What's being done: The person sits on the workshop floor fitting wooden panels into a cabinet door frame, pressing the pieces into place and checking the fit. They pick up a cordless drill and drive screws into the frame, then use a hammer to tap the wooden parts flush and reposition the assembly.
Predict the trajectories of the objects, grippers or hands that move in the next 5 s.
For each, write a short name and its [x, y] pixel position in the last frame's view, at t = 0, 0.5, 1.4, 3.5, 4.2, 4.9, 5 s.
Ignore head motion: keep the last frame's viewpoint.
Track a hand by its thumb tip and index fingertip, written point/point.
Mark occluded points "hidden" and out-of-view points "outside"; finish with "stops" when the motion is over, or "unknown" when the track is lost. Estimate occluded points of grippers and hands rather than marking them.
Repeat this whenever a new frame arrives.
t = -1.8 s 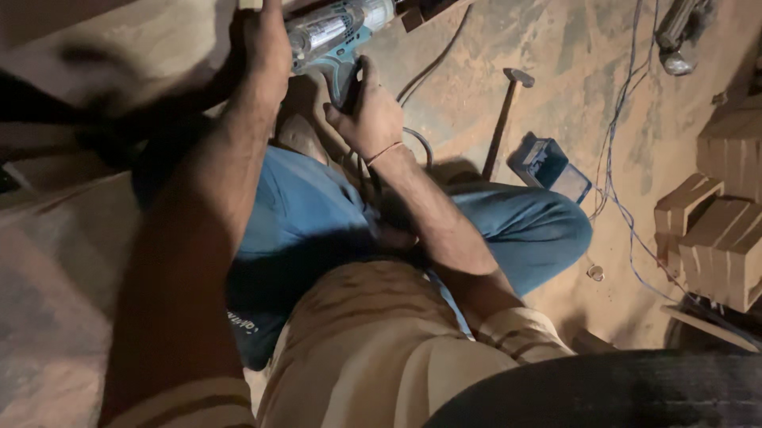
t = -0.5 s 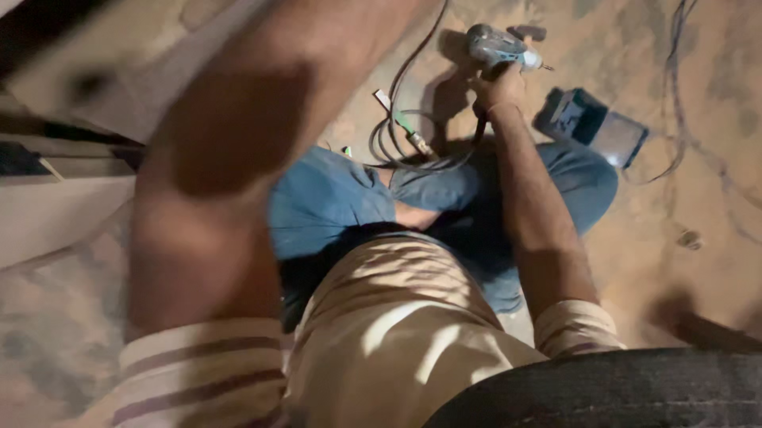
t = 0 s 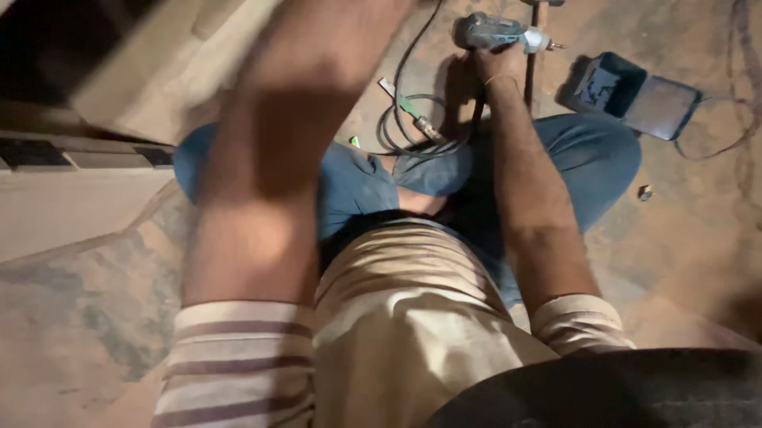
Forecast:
teal and grey power drill: [500, 39] [499, 44] hidden [456, 31] stops
wooden-handled hammer: [535, 57] [535, 57] [535, 57] hidden [533, 42] outside outside
wooden cabinet door with faceted panel: hidden [256, 16] [235, 17] outside outside outside outside
right hand: [469, 35]/[507, 28] [468, 39]/[504, 35] [467, 42]/[488, 48] unknown

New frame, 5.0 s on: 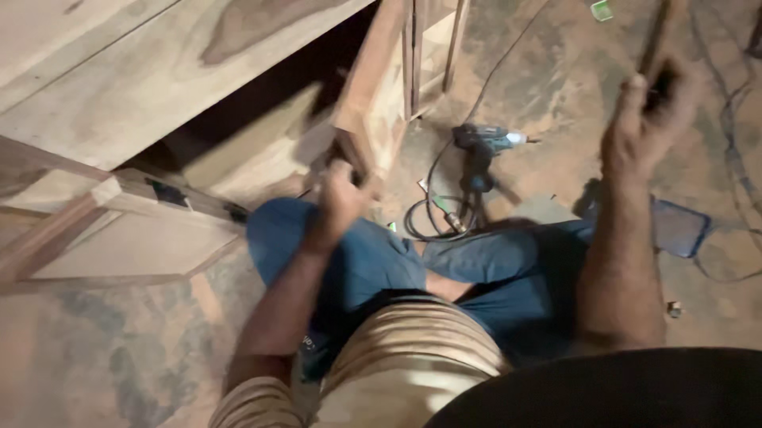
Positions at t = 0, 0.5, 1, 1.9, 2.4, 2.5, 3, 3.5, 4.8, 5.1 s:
wooden-handled hammer: [652, 65] [620, 129] [439, 114] [424, 68] [415, 86] [441, 81] [431, 115] [457, 70] [587, 254] [565, 232]
wooden cabinet door with faceted panel: [376, 89] [486, 66] [461, 31] [470, 25] [467, 35] [474, 30] [459, 33] [462, 33] [459, 70] [377, 98]
left hand: [382, 167]/[362, 157] [515, 123]/[501, 103] [479, 84]/[458, 39] [493, 86]/[469, 30] [497, 86]/[472, 29] [497, 87]/[479, 34] [486, 86]/[466, 34] [484, 91]/[472, 42] [577, 98]/[561, 42] [364, 126]/[324, 101]
right hand: [635, 87]/[651, 65] [602, 161]/[624, 148] [451, 134]/[413, 110] [413, 113]/[377, 95] [394, 111]/[360, 94] [421, 89]/[388, 70] [418, 111]/[386, 97] [448, 82]/[407, 57] [579, 231]/[580, 226] [552, 229]/[571, 208]

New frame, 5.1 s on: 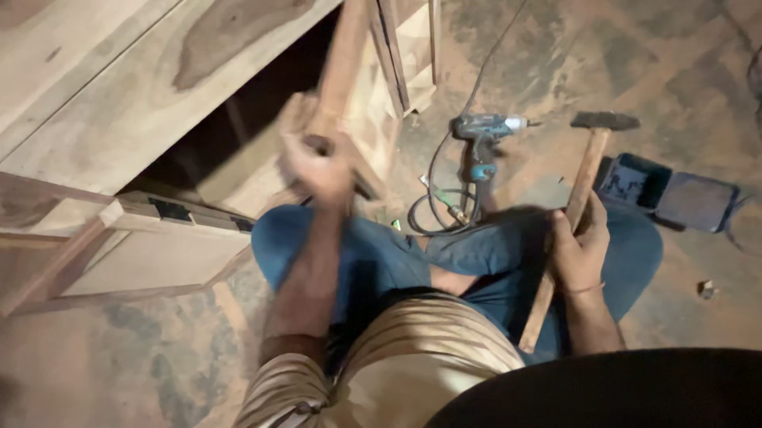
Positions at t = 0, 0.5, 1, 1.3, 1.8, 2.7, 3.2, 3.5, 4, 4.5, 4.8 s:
wooden-handled hammer: [574, 214] [560, 215] [554, 212] [546, 212] [414, 88] [451, 127] [470, 286] [466, 288] [446, 257] [458, 262] [461, 267]
wooden cabinet door with faceted panel: [357, 95] [333, 87] [332, 80] [336, 81] [326, 82] [334, 85] [329, 88] [324, 91] [320, 85] [331, 81] [334, 80]
left hand: [347, 124]/[304, 103] [244, 80]/[244, 83] [238, 80]/[220, 68] [238, 77]/[215, 65] [242, 75]/[207, 60] [240, 94]/[230, 82] [229, 90]/[231, 87] [218, 94]/[226, 104] [221, 92]/[208, 84] [233, 90]/[216, 79] [239, 88]/[219, 75]
right hand: [559, 212]/[579, 188] [545, 217]/[569, 193] [540, 217]/[561, 196] [530, 216]/[555, 193] [397, 96]/[397, 95] [436, 122]/[439, 130] [443, 279]/[448, 285] [444, 285]/[446, 275] [444, 279]/[450, 263] stops

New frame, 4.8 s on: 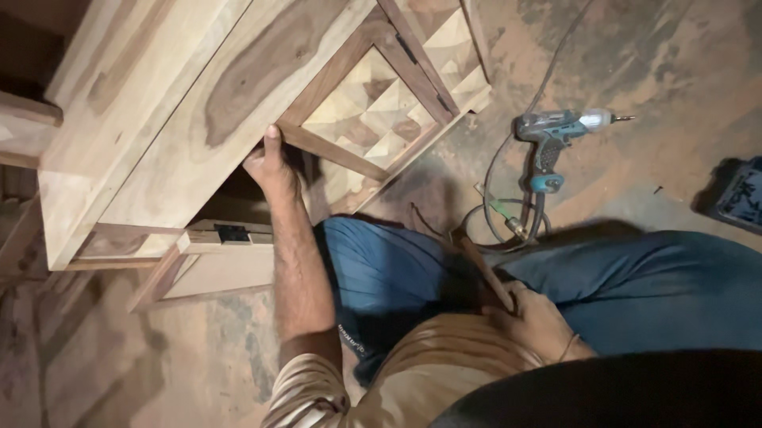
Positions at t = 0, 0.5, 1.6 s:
wooden-handled hammer: [506, 300] [586, 256] [432, 132]
wooden cabinet door with faceted panel: [367, 105] [394, 129] [491, 32]
left hand: [274, 129]/[261, 116] [394, 184]/[372, 175] [530, 50]/[501, 11]
right hand: [489, 311]/[500, 294] [569, 270]/[580, 252] [430, 136]/[391, 113]

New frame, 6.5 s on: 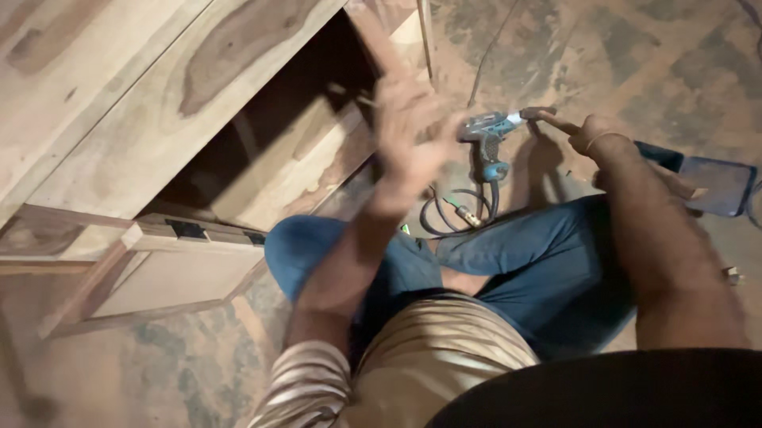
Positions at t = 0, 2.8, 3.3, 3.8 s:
wooden-handled hammer: [601, 143] hidden [573, 115] [576, 106]
wooden cabinet door with faceted panel: [391, 77] [340, 94] [341, 87] [341, 86]
left hand: [461, 118]/[423, 93] [247, 109]/[235, 102] [245, 104]/[231, 100] [238, 106]/[241, 115]

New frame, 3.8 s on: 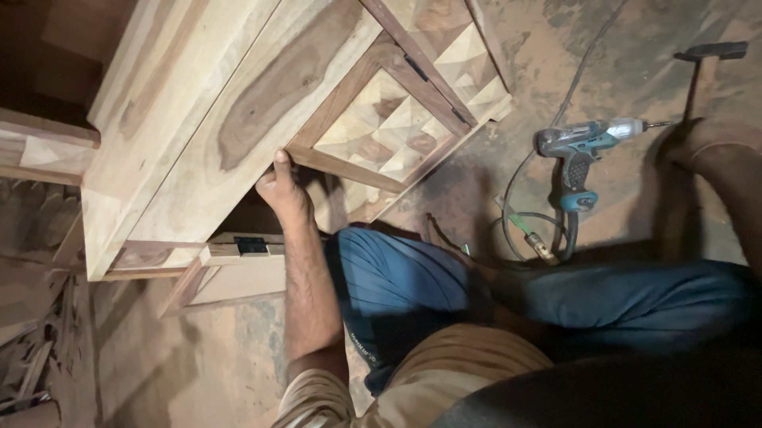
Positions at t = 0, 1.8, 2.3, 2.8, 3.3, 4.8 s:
wooden-handled hammer: [694, 131] hidden [724, 155] stops
wooden cabinet door with faceted panel: [381, 119] [377, 133] [382, 121] [381, 121] [384, 123] [383, 145]
left hand: [280, 152]/[287, 154] [288, 151]/[274, 142] [283, 150]/[269, 139] [276, 149]/[275, 152] [270, 153]/[266, 142] [280, 151]/[283, 147]
right hand: [674, 136]/[699, 118] [462, 142]/[456, 108] [540, 148]/[539, 115] [545, 200]/[540, 180] [547, 258]/[543, 237] [585, 202]/[600, 174]

